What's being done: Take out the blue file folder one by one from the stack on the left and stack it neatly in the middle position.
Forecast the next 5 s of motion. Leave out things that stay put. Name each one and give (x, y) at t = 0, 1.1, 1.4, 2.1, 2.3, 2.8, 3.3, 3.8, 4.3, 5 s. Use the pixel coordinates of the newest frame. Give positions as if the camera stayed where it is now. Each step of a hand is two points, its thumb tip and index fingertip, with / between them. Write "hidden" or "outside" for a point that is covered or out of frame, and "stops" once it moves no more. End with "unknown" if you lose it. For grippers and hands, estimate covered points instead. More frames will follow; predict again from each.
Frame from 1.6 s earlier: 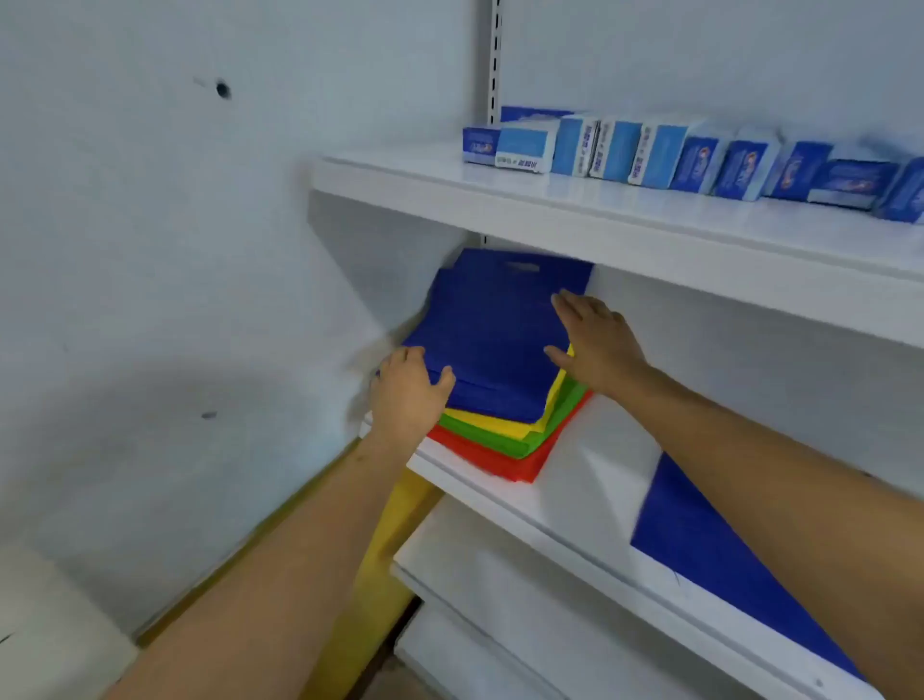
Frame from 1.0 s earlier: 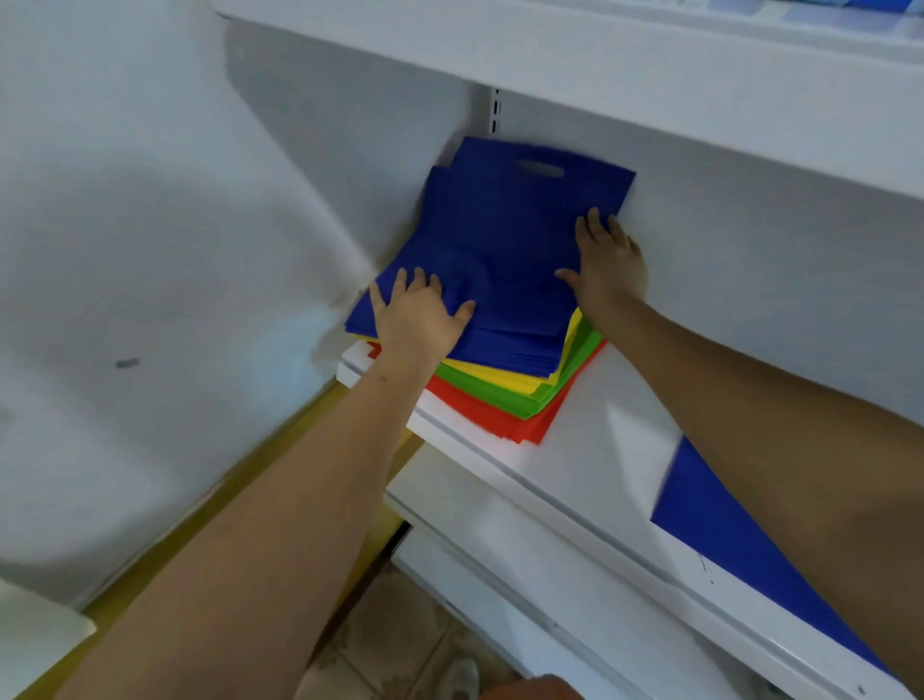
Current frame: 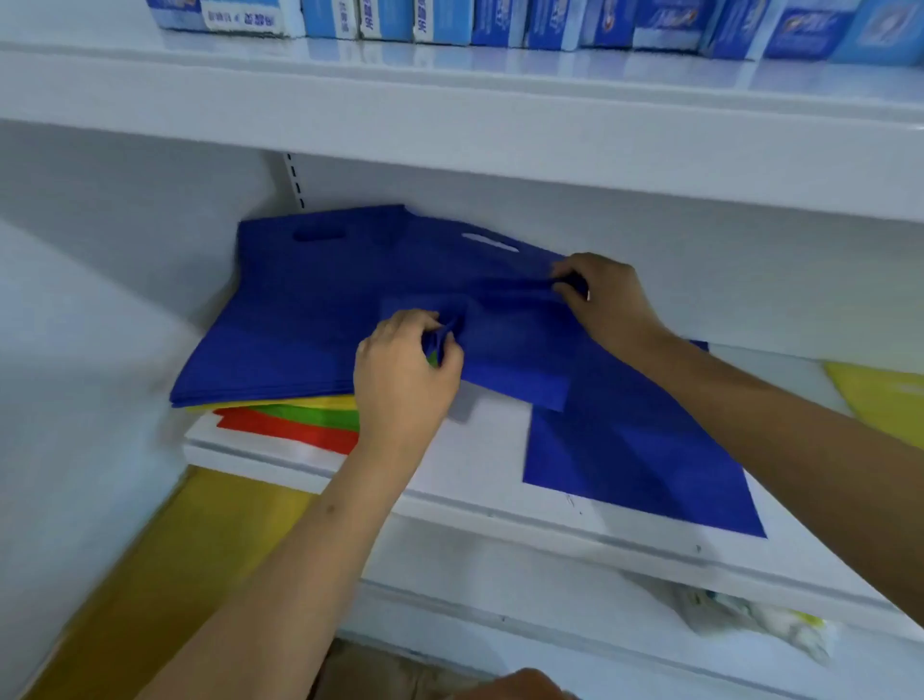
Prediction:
blue fabric folder bag: (491, 310) (617, 424) (622, 448) (622, 448) (622, 448) (622, 448) (622, 448) hidden hidden hidden
blue fabric folder bag: (300, 315) (300, 315) (300, 315) (300, 315) (321, 312) (360, 302) (607, 365) (655, 417) (651, 420) (597, 436)
left hand: (443, 338)/(439, 329) (605, 443)/(575, 397) (566, 408)/(547, 369) (302, 357)/(221, 347) (295, 359)/(236, 345) (332, 336)/(318, 332) (572, 397)/(556, 401) (639, 505)/(598, 428) (601, 490)/(579, 419) (247, 331)/(245, 309)
right hand: (564, 284)/(554, 280) (689, 391)/(702, 363) (619, 339)/(638, 311) (369, 312)/(374, 249) (369, 309)/(369, 280) (418, 288)/(414, 285) (644, 334)/(631, 327) (682, 405)/(692, 373) (675, 398)/(694, 397) (350, 276)/(366, 239)

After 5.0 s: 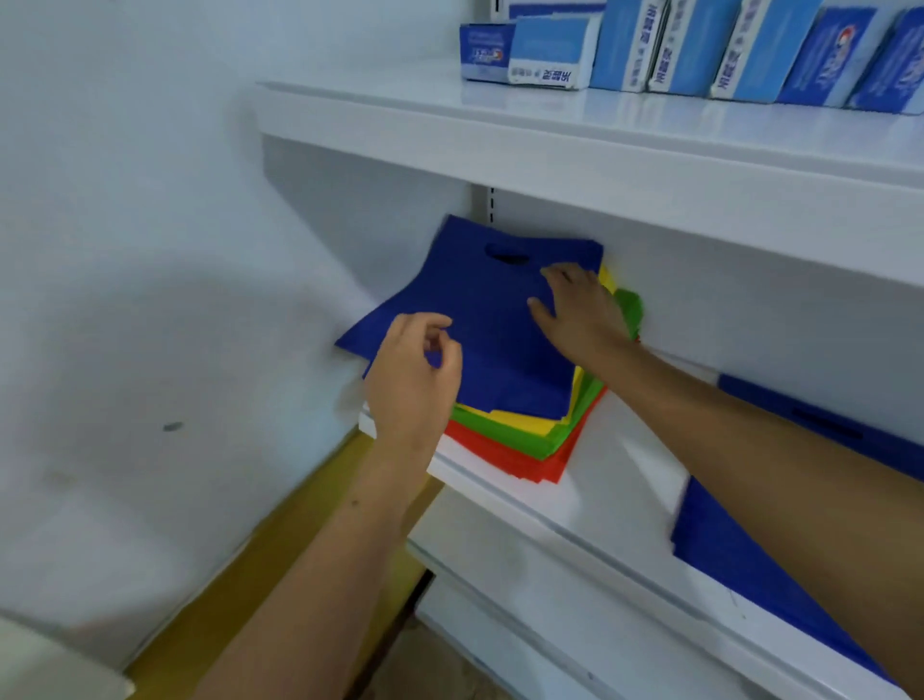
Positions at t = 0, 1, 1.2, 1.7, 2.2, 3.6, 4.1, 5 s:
blue fabric folder bag: (488, 320) (599, 359) (747, 434) (839, 534) (837, 530) (828, 484) (828, 484) hidden
blue fabric folder bag: hidden (455, 323) (455, 323) (455, 323) (455, 323) (499, 345) (762, 459) (808, 519)
left hand: (442, 336)/(444, 316) (577, 359)/(564, 368) (758, 457)/(733, 460) (820, 657)/(793, 510) (784, 617)/(773, 488) (463, 362)/(459, 367) (743, 472)/(723, 474) (794, 606)/(760, 488)
right hand: (529, 297)/(549, 264) (661, 308)/(642, 307) (808, 386)/(788, 379) (881, 507)/(917, 486) (892, 490)/(907, 500) (576, 331)/(573, 342) outside/(911, 440) (915, 492)/(913, 487)

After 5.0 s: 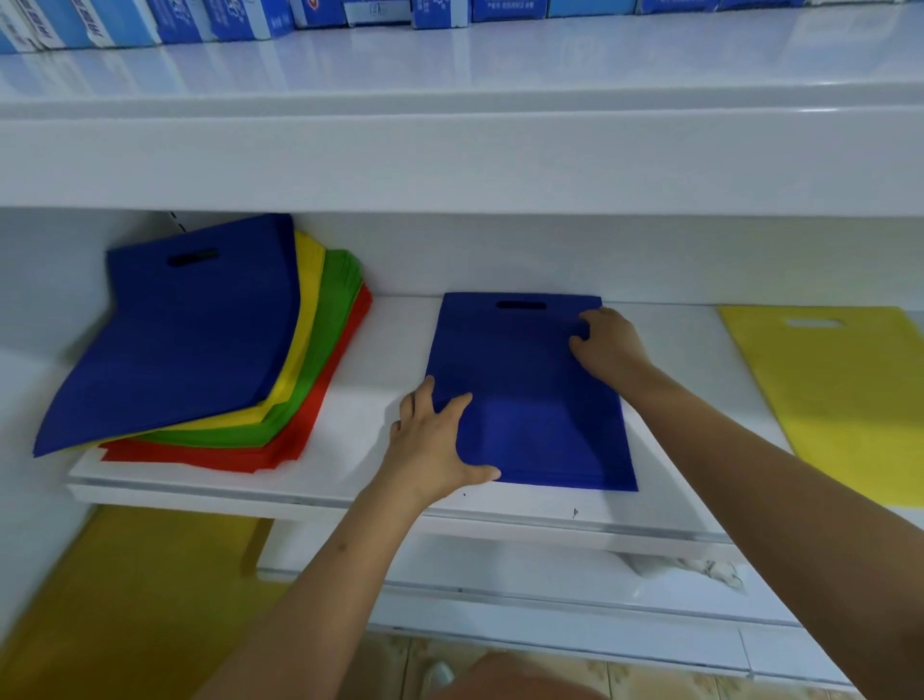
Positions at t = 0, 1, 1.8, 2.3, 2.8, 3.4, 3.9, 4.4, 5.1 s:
blue fabric folder bag: (527, 390) (513, 362) (513, 362) (513, 362) hidden hidden hidden hidden hidden
blue fabric folder bag: (188, 335) (194, 335) (202, 333) (455, 346) (527, 384) (524, 393) (490, 415) stops
blue fabric folder bag: hidden hidden (184, 338) (184, 338) (184, 338) (184, 338) (184, 338) (203, 334) (423, 340)
left hand: (500, 467)/(466, 385) (151, 381)/(105, 369) (154, 358)/(157, 380) (405, 385)/(398, 387) (496, 467)/(462, 392) (475, 443)/(447, 371) (136, 384)/(79, 376) (143, 379)/(114, 365) (349, 359)/(336, 359)
right hand: (577, 339)/(580, 335) (251, 318)/(256, 285) (285, 331)/(312, 306) (525, 296)/(526, 315) (586, 336)/(614, 325) (528, 334)/(557, 311) (255, 316)/(261, 247) (265, 304)/(257, 282) (463, 277)/(467, 297)

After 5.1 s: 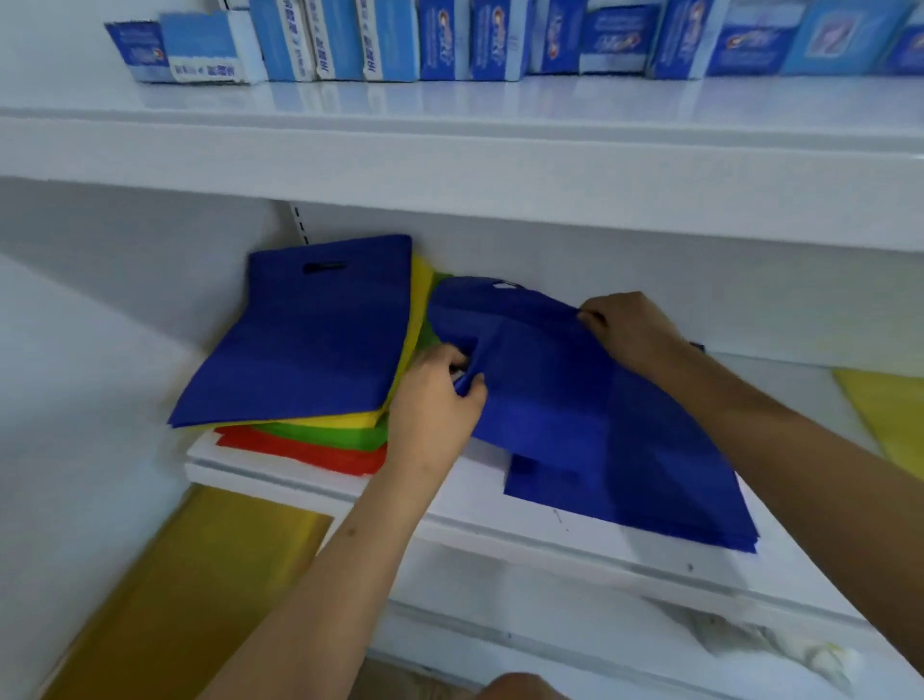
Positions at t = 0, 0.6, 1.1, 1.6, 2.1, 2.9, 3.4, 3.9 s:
blue fabric folder bag: (531, 368) (621, 432) (612, 428) (615, 454) (615, 454) (615, 454) (615, 454) hidden
blue fabric folder bag: (310, 336) (310, 336) (310, 336) (310, 336) (310, 336) (420, 366) (626, 429) (632, 428)
left hand: (477, 376)/(464, 375) (607, 481)/(560, 410) (611, 509)/(572, 418) (477, 378)/(471, 356) (271, 383)/(217, 370) (366, 367)/(354, 364) (589, 442)/(578, 434) (624, 521)/(596, 433)
right hand: (584, 311)/(582, 331) (688, 393)/(694, 360) (676, 388)/(692, 357) (531, 326)/(537, 295) (369, 313)/(383, 261) (481, 302)/(478, 313) (692, 368)/(678, 384) (684, 387)/(695, 375)

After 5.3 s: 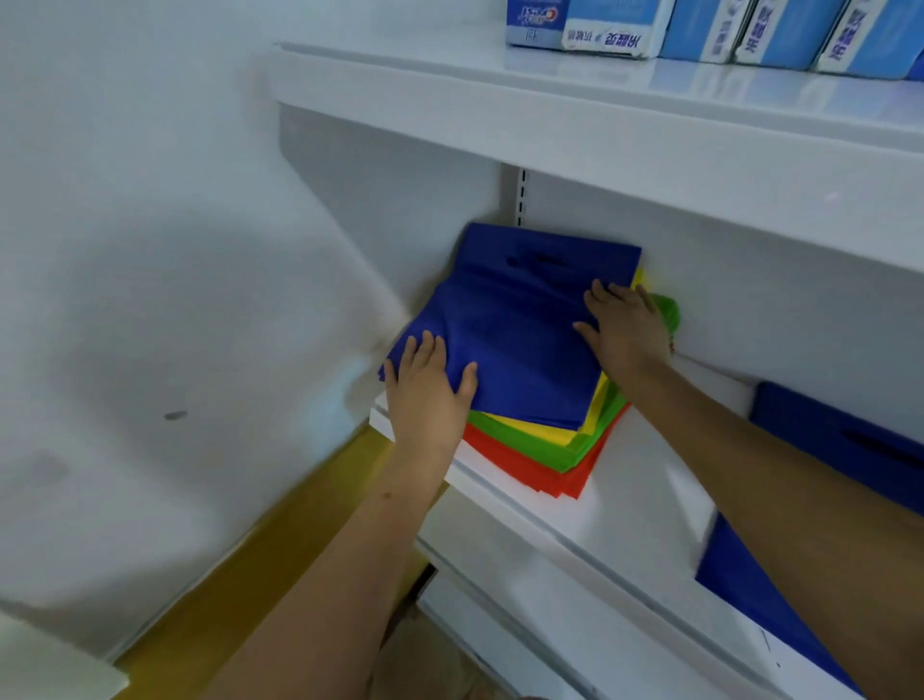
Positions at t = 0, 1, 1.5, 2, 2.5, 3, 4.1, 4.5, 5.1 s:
blue fabric folder bag: (517, 325) (855, 528) (871, 560) (841, 544) (841, 544) (841, 544) hidden hidden hidden
blue fabric folder bag: hidden (527, 331) (527, 331) (527, 331) (527, 331) (511, 330) (890, 565) (918, 577) (872, 555)
left hand: (468, 359)/(432, 332) (811, 527)/(765, 519) (839, 668)/(802, 523) (817, 557)/(779, 463) (475, 362)/(421, 329) (470, 367)/(427, 334) (829, 628)/(816, 530) (807, 646)/(786, 504) (728, 489)/(723, 426)
right hand: (579, 319)/(589, 288) outside outside (890, 461)/outside (591, 335)/(631, 267) (568, 327)/(579, 313) outside outside (802, 383)/(832, 356)

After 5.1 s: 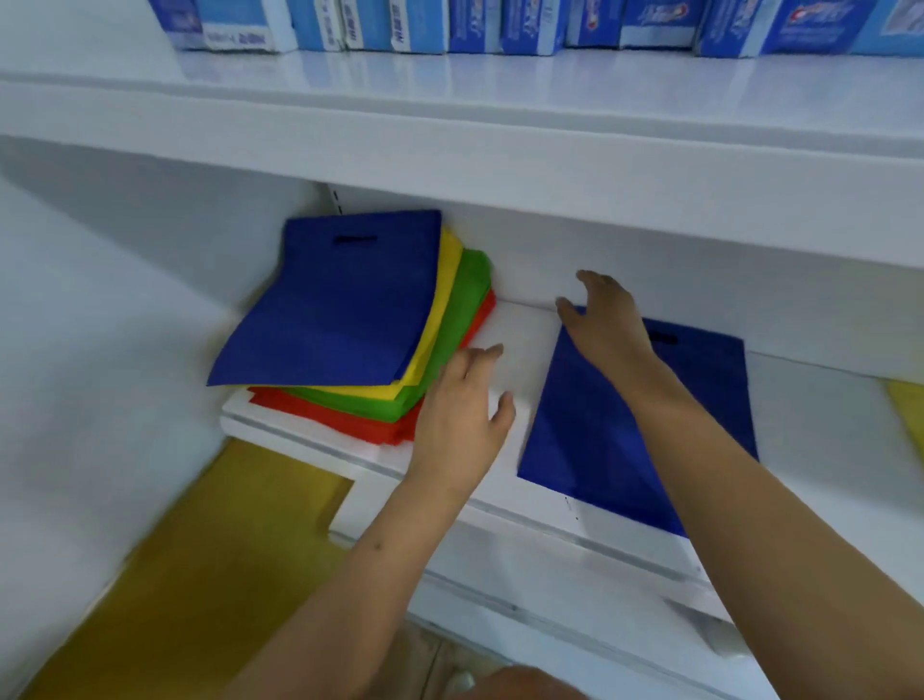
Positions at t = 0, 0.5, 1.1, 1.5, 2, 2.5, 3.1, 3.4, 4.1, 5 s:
blue fabric folder bag: (344, 303) (344, 303) (320, 306) (465, 311) (655, 419) (669, 423) (534, 399) (534, 399) (534, 399) hidden
blue fabric folder bag: hidden hidden hidden (336, 303) (336, 303) (336, 303) (336, 303) (336, 303) (362, 318) (646, 420)
left hand: (507, 393)/(496, 345) (301, 336)/(242, 324) (299, 332)/(297, 330) (424, 343)/(426, 310) (626, 492)/(592, 401) (605, 499)/(584, 400) (308, 330)/(291, 312) (296, 347)/(249, 332) (310, 324)/(302, 329) (604, 501)/(570, 435)
right hand: (558, 297)/(581, 271) (393, 287)/(413, 233) (401, 277)/(395, 264) (554, 277)/(548, 298) (698, 382)/(703, 349) (704, 368)/(721, 373) (428, 283)/(444, 238) (397, 289)/(418, 242) (457, 279)/(458, 286) (690, 382)/(706, 351)

